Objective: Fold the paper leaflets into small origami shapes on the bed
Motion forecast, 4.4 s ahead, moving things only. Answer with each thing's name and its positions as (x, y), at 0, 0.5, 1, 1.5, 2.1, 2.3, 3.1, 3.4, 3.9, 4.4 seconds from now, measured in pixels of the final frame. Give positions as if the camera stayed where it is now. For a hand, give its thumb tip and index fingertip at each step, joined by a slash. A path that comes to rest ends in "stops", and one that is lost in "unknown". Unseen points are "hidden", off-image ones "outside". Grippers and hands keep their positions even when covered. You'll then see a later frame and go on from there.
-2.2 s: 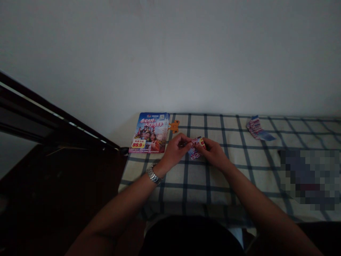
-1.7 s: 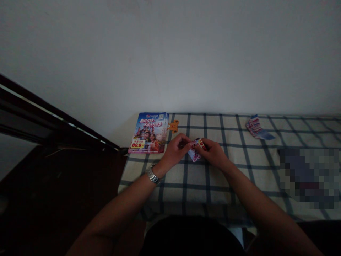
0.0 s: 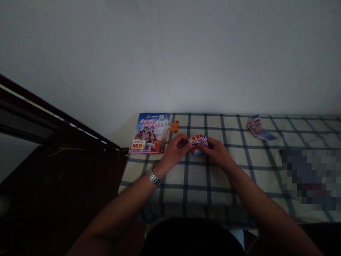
colorful folded paper leaflet: (198, 144) (197, 144) (195, 144) (192, 142) (192, 143) (192, 144) (191, 142) (191, 143) (194, 142) (197, 146)
left hand: (193, 144)/(189, 144) (195, 147)/(194, 147) (194, 147)/(192, 148) (192, 145)/(189, 146) (195, 147)/(192, 145) (194, 146)/(190, 146) (192, 144)/(189, 144) (193, 145)/(188, 145) (187, 142)/(190, 140) (192, 151)/(197, 147)
right hand: (197, 145)/(197, 144) (197, 148)/(198, 149) (196, 148)/(197, 149) (197, 146)/(197, 148) (197, 146)/(197, 148) (196, 146)/(196, 149) (198, 145)/(195, 143) (197, 146)/(196, 145) (200, 143)/(199, 141) (205, 153)/(199, 149)

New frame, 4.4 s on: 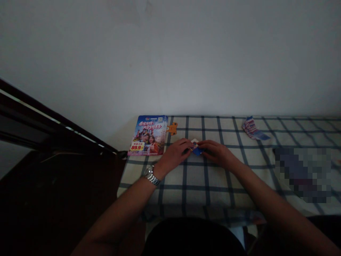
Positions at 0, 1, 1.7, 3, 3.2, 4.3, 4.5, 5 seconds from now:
right hand: (203, 153)/(198, 149) (202, 153)/(199, 152) (200, 145)/(199, 144) (196, 147)/(196, 141) (195, 148)/(198, 142) (197, 144)/(197, 145) stops

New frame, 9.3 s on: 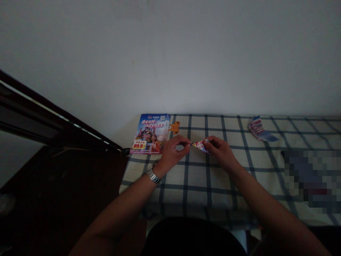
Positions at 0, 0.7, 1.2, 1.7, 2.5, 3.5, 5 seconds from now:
left hand: (189, 145)/(190, 144) (193, 145)/(191, 144) (194, 147)/(195, 142) (195, 146)/(193, 146) (196, 146)/(194, 146) (193, 145)/(192, 144) (196, 148)/(192, 148)
right hand: (204, 142)/(203, 144) (202, 144)/(202, 146) (201, 145)/(201, 147) (201, 145)/(201, 141) (198, 149)/(199, 148) (204, 143)/(202, 143) (204, 144)/(202, 153)

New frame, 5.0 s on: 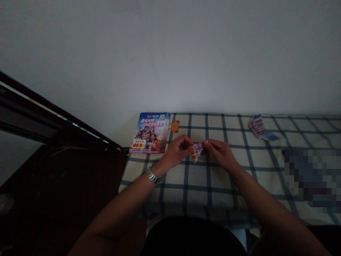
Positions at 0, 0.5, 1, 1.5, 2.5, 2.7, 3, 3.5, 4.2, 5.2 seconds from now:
colorful folded paper leaflet: (197, 149) (197, 147) (197, 147) (197, 146) (193, 151) (193, 150) (193, 150) (190, 145) (197, 140) (197, 143)
left hand: (196, 148)/(192, 147) (196, 146)/(192, 145) (197, 148)/(194, 146) (197, 148)/(193, 145) (196, 146)/(195, 149) (195, 143)/(193, 146) (195, 143)/(193, 145) (192, 141)/(191, 143) (195, 146)/(193, 143) (199, 150)/(196, 138)
right hand: (204, 143)/(202, 152) (199, 146)/(200, 153) (200, 146)/(200, 151) (199, 148)/(200, 155) (196, 152)/(196, 158) (197, 152)/(194, 156) (198, 152)/(195, 157) (198, 152)/(193, 150) (201, 143)/(199, 143) (199, 145)/(197, 140)

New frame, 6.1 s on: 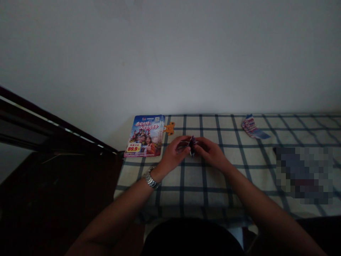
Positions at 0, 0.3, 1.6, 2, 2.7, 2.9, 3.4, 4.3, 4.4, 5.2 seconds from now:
colorful folded paper leaflet: (192, 145) (191, 145) (191, 147) (190, 147) (190, 149) (190, 149) (191, 154) (193, 152) (193, 152) (191, 150)
left hand: (191, 148)/(191, 139) (187, 145)/(191, 139) (189, 146)/(188, 136) (188, 145)/(187, 143) (190, 146)/(189, 146) (190, 146)/(189, 147) (191, 148)/(190, 151) (190, 146)/(188, 150) (190, 146)/(187, 151) (188, 146)/(187, 147)
right hand: (195, 147)/(192, 141) (197, 145)/(192, 140) (192, 153)/(192, 144) (191, 154)/(192, 143) (193, 152)/(192, 151) (192, 151)/(191, 150) (193, 149)/(194, 153) (195, 147)/(195, 150) (195, 147)/(195, 150) (194, 150)/(196, 156)

